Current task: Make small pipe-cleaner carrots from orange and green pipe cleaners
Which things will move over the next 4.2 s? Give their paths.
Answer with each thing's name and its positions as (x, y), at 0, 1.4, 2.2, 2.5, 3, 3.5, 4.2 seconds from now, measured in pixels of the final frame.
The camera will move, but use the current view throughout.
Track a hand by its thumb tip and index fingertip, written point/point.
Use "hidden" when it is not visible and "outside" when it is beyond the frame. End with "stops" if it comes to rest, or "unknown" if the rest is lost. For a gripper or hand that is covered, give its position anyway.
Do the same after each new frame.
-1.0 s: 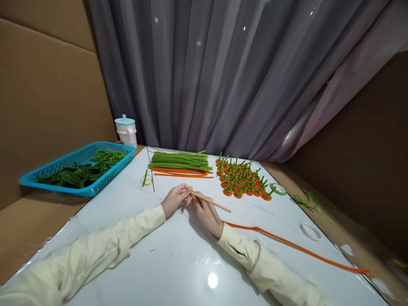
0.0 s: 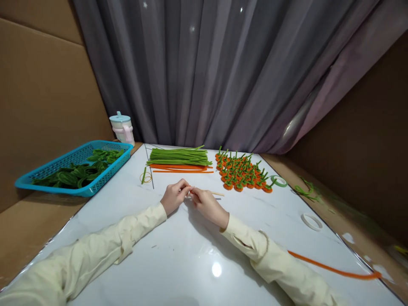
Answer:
thin wooden stick: (214, 194) (199, 193) (203, 197) (200, 190) (202, 198) (218, 195) (207, 193)
long orange pipe cleaner: (296, 256) (277, 215) (293, 237) (277, 230) (278, 207) (265, 211) (258, 225)
left hand: (191, 187)/(190, 191) (193, 186)/(193, 192) (194, 189)/(194, 191) (194, 181)/(193, 194) (196, 189)/(190, 201) (192, 184)/(191, 196) (192, 187)/(186, 198)
right hand: (194, 197)/(188, 199) (200, 189)/(196, 192) (195, 187)/(197, 198) (198, 187)/(199, 196) (203, 195)/(199, 197) (194, 189)/(194, 198) (193, 201)/(191, 207)

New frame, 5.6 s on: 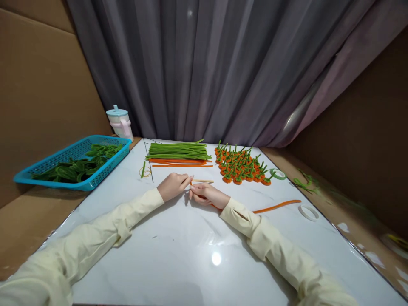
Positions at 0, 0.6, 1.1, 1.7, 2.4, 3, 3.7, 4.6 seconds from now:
thin wooden stick: (202, 181) (188, 191) (196, 234) (203, 179) (187, 195) (206, 203) (193, 166) (217, 178)
long orange pipe cleaner: (258, 212) (253, 210) (251, 210) (251, 212) (248, 215) (245, 205) (248, 198) (254, 192)
left hand: (195, 179)/(185, 186) (189, 185)/(177, 195) (190, 203)/(169, 195) (195, 176)/(187, 184) (182, 186)/(169, 194) (194, 185)/(174, 186) (188, 162)/(180, 171) (198, 169)/(180, 173)
right hand: (190, 187)/(192, 197) (191, 193)/(190, 205) (191, 203)/(198, 212) (191, 185)/(193, 192) (188, 197)/(189, 208) (192, 193)/(199, 201) (185, 169)/(188, 177) (198, 169)/(205, 174)

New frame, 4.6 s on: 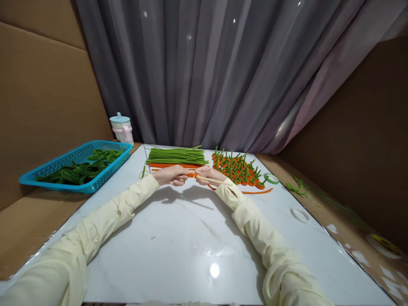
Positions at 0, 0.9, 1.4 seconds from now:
long orange pipe cleaner: (246, 193) (254, 193) (255, 193)
left hand: (195, 172)/(179, 175) (191, 170)/(195, 170) (192, 173)/(192, 173)

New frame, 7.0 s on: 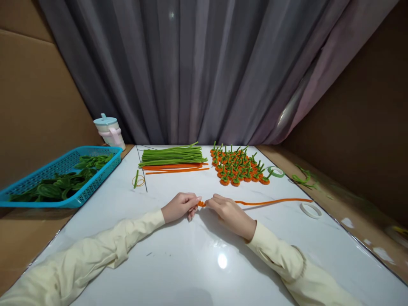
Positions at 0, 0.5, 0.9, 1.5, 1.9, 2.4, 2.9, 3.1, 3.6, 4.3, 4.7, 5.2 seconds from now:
thin wooden stick: (207, 205) (205, 205) (207, 210) (227, 228) (227, 229) (227, 228) (230, 222) (227, 209) (215, 190) (222, 194) (212, 191) (219, 223)
long orange pipe cleaner: (255, 203) (255, 201) (254, 202) (259, 206) (259, 206) (260, 206) (262, 209) (262, 213) (263, 220) (261, 208) (258, 211) (289, 218)
left hand: (202, 197)/(195, 211) (199, 203)/(201, 211) (198, 210)/(201, 215) (200, 214)/(201, 217) (202, 214)/(206, 211) (200, 216)/(205, 215) (198, 214)/(214, 208) (193, 203)/(212, 201) (192, 194)/(202, 191) (199, 185)/(202, 184) (192, 195)/(202, 192) (201, 201)/(200, 208)
right hand: (218, 208)/(208, 212) (218, 208)/(203, 207) (209, 207)/(206, 213) (208, 217)/(206, 223) (206, 211)/(208, 219) (207, 215)/(206, 219) (210, 211)/(209, 218) (208, 203)/(204, 216) (199, 208)/(203, 221) (201, 194)/(204, 207) (196, 196)/(194, 210) (202, 208)/(216, 216)

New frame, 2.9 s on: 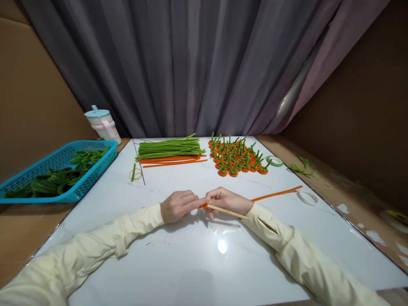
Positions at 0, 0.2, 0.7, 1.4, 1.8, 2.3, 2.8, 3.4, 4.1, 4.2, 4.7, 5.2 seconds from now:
thin wooden stick: (226, 212) (224, 199) (211, 181) (218, 184) (209, 182) (216, 213) (216, 176) (200, 176) (211, 204) (218, 203) (214, 171) (213, 175)
long orange pipe cleaner: (258, 198) (258, 202) (260, 208) (257, 197) (254, 201) (285, 206) (285, 219) (207, 199) (198, 191) (197, 191) (196, 179) (200, 181)
left hand: (195, 205)/(211, 199) (189, 195)/(208, 191) (188, 186)/(199, 182) (195, 177)/(199, 175) (189, 186)/(199, 183) (197, 193)/(197, 199) (191, 175)/(197, 174) (188, 180)/(192, 178) (191, 186)/(194, 190) (195, 188)/(197, 192) (192, 179)/(196, 177) (194, 185)/(201, 179)
right hand: (206, 202)/(206, 209) (205, 194)/(201, 207) (196, 199)/(200, 211) (198, 185)/(201, 198) (192, 188)/(191, 201) (198, 199)/(213, 206) (197, 180)/(195, 191) (194, 182)/(194, 192) (199, 184)/(205, 195) (200, 184)/(205, 194) (199, 178)/(202, 189) (202, 183)/(201, 191)

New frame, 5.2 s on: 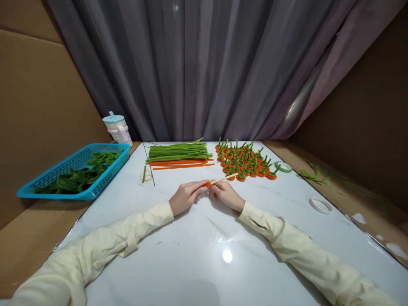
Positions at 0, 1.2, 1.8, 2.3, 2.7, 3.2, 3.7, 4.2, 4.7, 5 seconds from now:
thin wooden stick: (222, 178) (203, 190) (212, 217) (223, 191) (224, 182) (218, 179) (214, 187) (204, 192) hidden hidden
long orange pipe cleaner: (208, 184) (258, 202) (240, 195) (244, 193) (244, 198) (252, 208) (249, 203) (247, 202) (245, 196) (244, 198)
left hand: (204, 188)/(210, 182) (194, 191)/(199, 193) (192, 202)/(198, 204) (201, 191)/(206, 192) (203, 186)/(209, 178) (193, 189)/(206, 183) (192, 192)/(203, 188) (196, 190)/(198, 190) (200, 191)/(200, 191) (192, 189)/(201, 189)
right hand: (211, 186)/(210, 195) (206, 192)/(205, 195) (203, 201)/(203, 204) (211, 192)/(208, 198) (208, 186)/(205, 196) (206, 186)/(207, 197) (206, 193)/(206, 193) (204, 194)/(210, 198) (206, 193)/(212, 199) (205, 191)/(206, 193)

